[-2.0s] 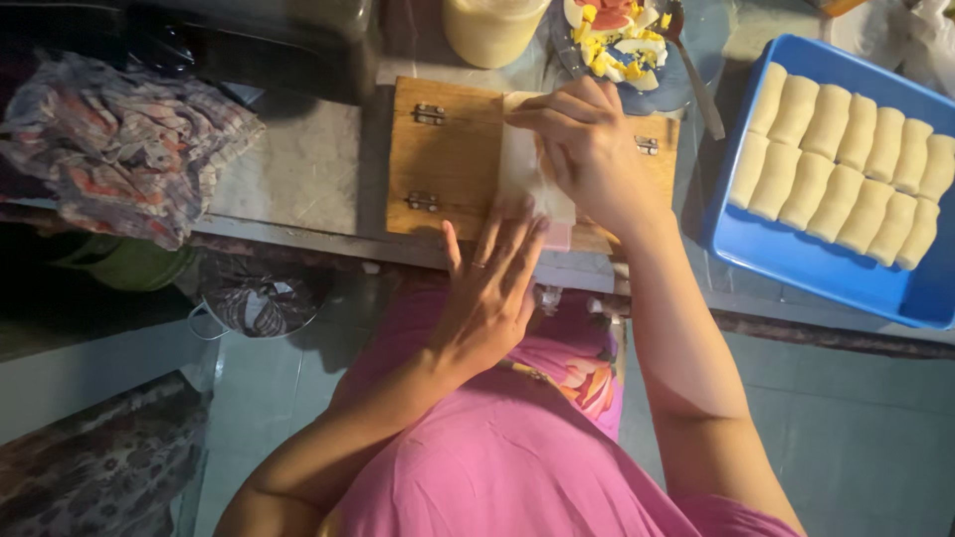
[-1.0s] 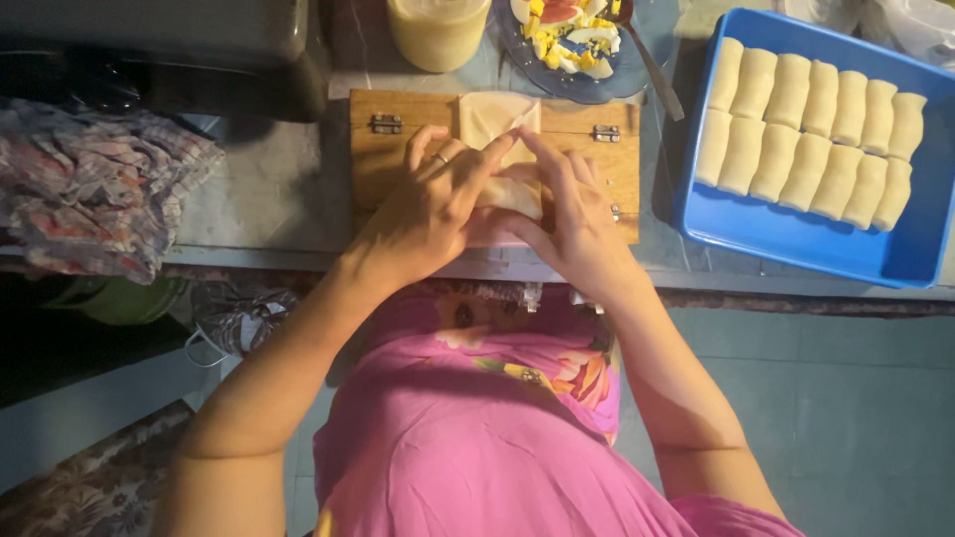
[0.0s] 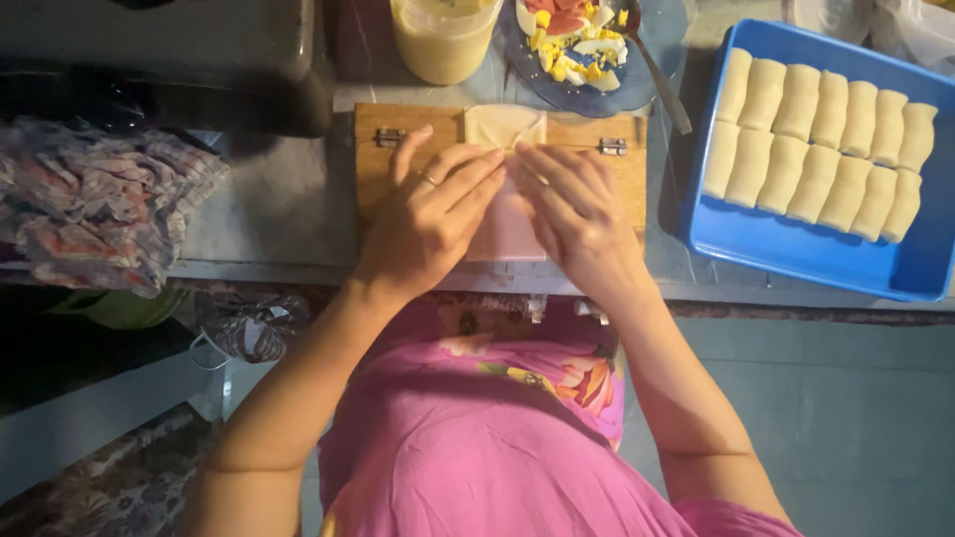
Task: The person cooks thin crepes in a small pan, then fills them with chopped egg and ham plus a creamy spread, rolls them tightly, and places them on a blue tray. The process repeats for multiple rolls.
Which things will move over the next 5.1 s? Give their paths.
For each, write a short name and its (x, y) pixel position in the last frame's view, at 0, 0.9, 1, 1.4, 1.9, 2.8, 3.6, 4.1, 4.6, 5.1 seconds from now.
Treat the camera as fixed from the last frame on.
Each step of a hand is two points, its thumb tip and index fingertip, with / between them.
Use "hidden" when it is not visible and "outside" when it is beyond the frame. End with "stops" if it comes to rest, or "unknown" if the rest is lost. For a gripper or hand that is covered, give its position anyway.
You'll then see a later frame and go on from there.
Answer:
filled crepe roll: (504, 137) (503, 124) (508, 126) (519, 204) (507, 192) (575, 190) hidden hidden (738, 224) (750, 245)
left hand: (486, 195)/(501, 166) (461, 148)/(495, 117) (467, 142)/(502, 115) (485, 239)/(507, 220) (485, 178)/(485, 155) (454, 156)/(435, 104) (666, 222)/(687, 173) (666, 217)/(685, 186) (491, 177)/(497, 125) (466, 189)/(468, 145)
right hand: (530, 207)/(514, 161) (517, 165)/(514, 118) (532, 152)/(522, 114) (541, 241)/(537, 207) (532, 191)/(526, 169) (584, 213)/(580, 185) (735, 210)/(737, 190) (728, 177)/(723, 157) (730, 229)/(723, 199) (756, 252)/(740, 232)

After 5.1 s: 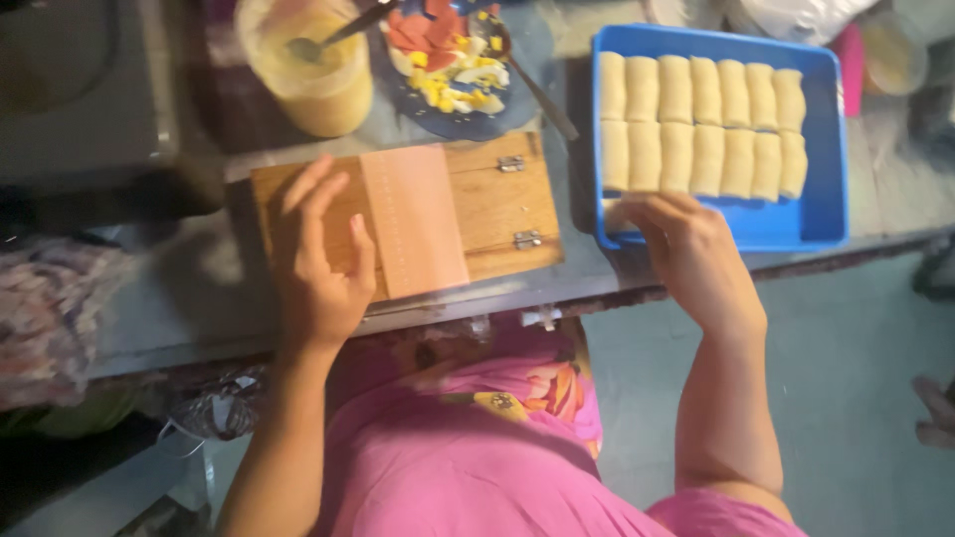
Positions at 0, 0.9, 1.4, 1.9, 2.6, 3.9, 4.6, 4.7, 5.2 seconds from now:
filled crepe roll: (624, 216) (638, 184) stops
thin round crepe: hidden outside (192, 117) (202, 175) (433, 175) stops
small black frying pan: hidden outside (206, 110) (236, 152) (171, 184) outside outside outside outside
left hand: (351, 218)/(337, 177) outside (313, 348)/(327, 364) (326, 377)/(318, 357) (278, 408)/(278, 409) (176, 281)/(232, 313) (204, 177)/(260, 207) (205, 178)/(260, 207) (199, 141)/(259, 169)
right hand: (636, 223)/(616, 207) (481, 293)/(495, 253) (297, 313)/(271, 294) (198, 313)/(188, 304) (553, 174)/(565, 151) outside outside outside outside

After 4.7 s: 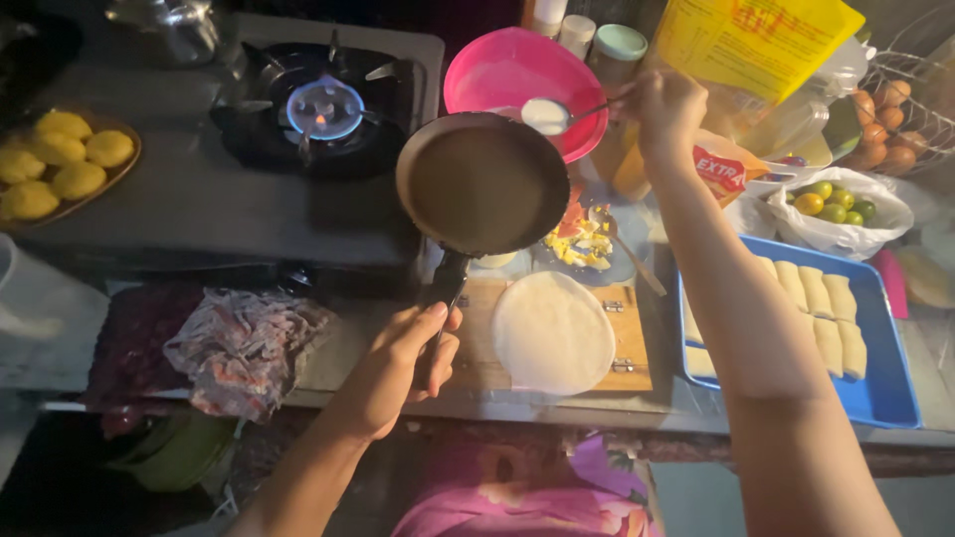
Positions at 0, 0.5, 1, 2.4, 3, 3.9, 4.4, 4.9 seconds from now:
small black frying pan: (482, 183) (474, 174) (512, 161) (465, 381) (539, 351) (424, 295) (301, 111) (329, 149)
metal ladle: (546, 115) (551, 115) (541, 85) (533, 323) (586, 244) (486, 227) (554, 148) hidden
left hand: (437, 307)/(455, 330) (440, 287)/(459, 308) (475, 252)/(489, 272) (370, 506)/outside (434, 520)/outside (367, 469)/(392, 499) (316, 171)/(335, 194) (297, 138)/(363, 188)
right hand: (654, 72)/(633, 88) (656, 69)/(642, 80) (664, 36)/(646, 49) (716, 343)/(707, 341) (785, 262)/(771, 251) (658, 242)/(646, 238) (596, 110)/(592, 115) (674, 252)/(694, 228)

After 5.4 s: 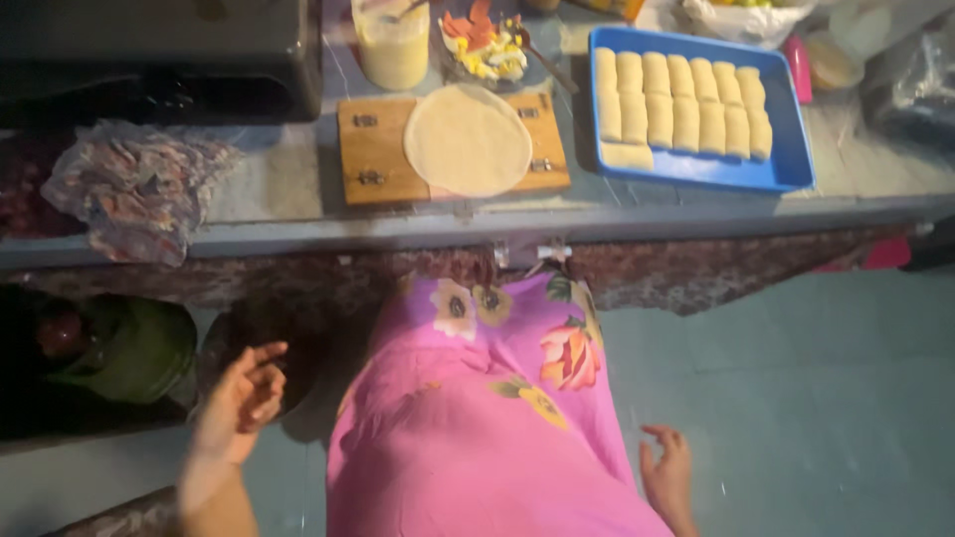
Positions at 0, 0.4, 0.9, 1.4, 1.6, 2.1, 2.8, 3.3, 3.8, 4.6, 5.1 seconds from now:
thin round crepe: (469, 140) (469, 140) (469, 140) (469, 140) (482, 142) (479, 150) (457, 164) stops
metal tablespoon: (546, 63) (546, 63) (546, 63) (546, 63) (546, 63) (546, 63) (546, 63) (546, 63) (541, 46) (534, 53) (509, 143)
pink ham slice: hidden hidden hidden hidden hidden hidden hidden hidden hidden (488, 63) (456, 146)
left hand: (247, 350)/(284, 348) (279, 346)/(293, 338) (338, 364)/(343, 354) (408, 136)/(407, 125) (453, 95)/(442, 93) (466, 93)/(462, 89) (396, 148)/(402, 134) (398, 120)/(397, 110) (397, 123)/(393, 108) (394, 125)/(395, 115) (436, 153)/(431, 135)
right hand: (644, 440)/(646, 424) (653, 367)/(655, 350) (706, 368)/(701, 357) (608, 227)/(598, 210) (537, 122)/(530, 107) (516, 115)/(524, 107) (518, 150)/(513, 132) (564, 97)/(579, 68) (584, 30)/(589, 33) (574, 32)/(582, 31) (558, 137)/(568, 133)

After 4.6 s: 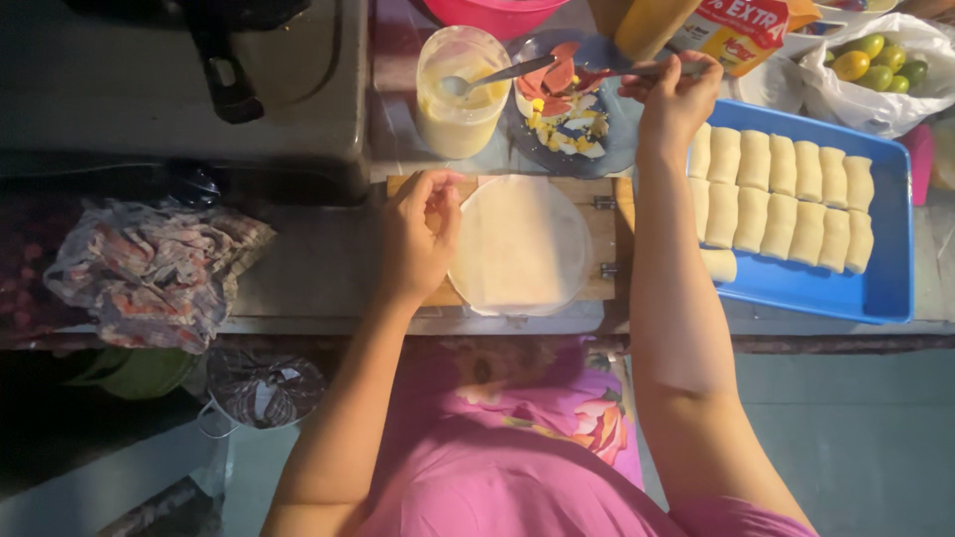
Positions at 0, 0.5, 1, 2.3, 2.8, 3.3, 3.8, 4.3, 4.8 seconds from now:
metal tablespoon: (619, 72) (589, 239) (600, 247) (639, 190) (572, 282) (624, 250) (607, 142) (627, 241) (572, 294)
pink ham slice: (561, 75) (524, 230) (507, 253) stops
boiled egg white piece: hidden hidden hidden (576, 168) (530, 246) (526, 247) (535, 251) (516, 246) (516, 246)
boiled egg yolk piece: hidden hidden hidden hidden hidden hidden hidden (569, 222) (526, 252)
left hand: (453, 191)/(457, 179) (502, 241)/(499, 220) (504, 267)/(498, 258) (465, 236)/(472, 220) (527, 254)/(515, 237) (528, 264)/(524, 239) (521, 256)/(528, 246) (494, 236)/(504, 224) (520, 265)/(524, 245)
right hand: (676, 56)/(685, 54) (647, 240)/(660, 239) (656, 263)/(675, 263) (696, 200)/(710, 203) (605, 312)/(631, 309) (691, 263)/(703, 268) (645, 139)/(653, 146) (702, 255)/(713, 257) (613, 326)/(633, 327)

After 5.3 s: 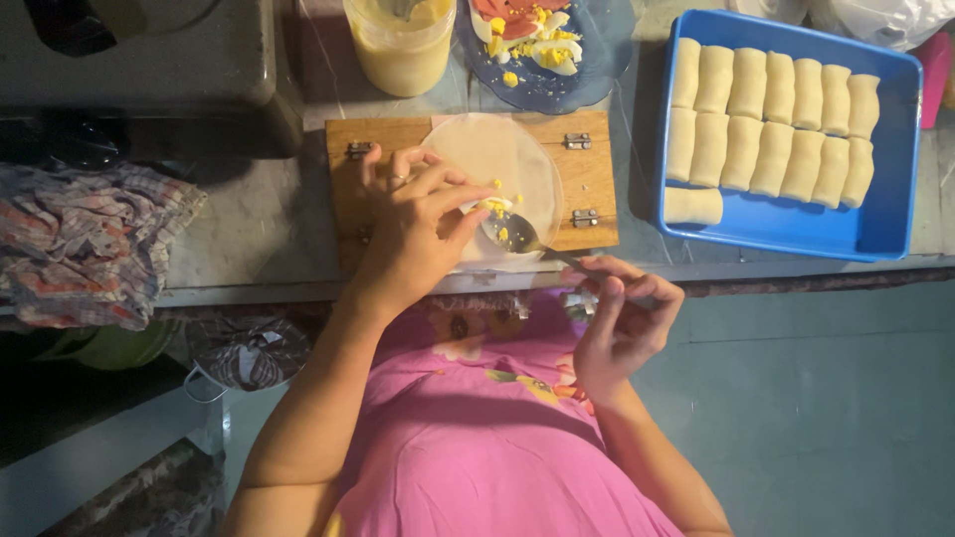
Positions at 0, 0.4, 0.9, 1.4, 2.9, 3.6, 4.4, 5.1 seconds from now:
metal tablespoon: (552, 252) (549, 262) (549, 251) (589, 95) (635, 102) stops
small slim metal spoon: outside outside outside outside (464, 8) (472, 4) (535, 208) (537, 226)
left hand: (489, 217)/(494, 194) (469, 217)/(472, 209) (474, 217)/(474, 214) (471, 211)/(481, 181) (418, 72)/(354, 10) (413, 65)/(359, 13) (434, 119)/(484, 89) (436, 179)/(497, 131)
right hand: (613, 281)/(631, 287) (607, 289)/(627, 296) (612, 277)/(625, 282) (625, 140)/(628, 143) outside outside (611, 223)/(592, 221) (613, 251)/(593, 247)

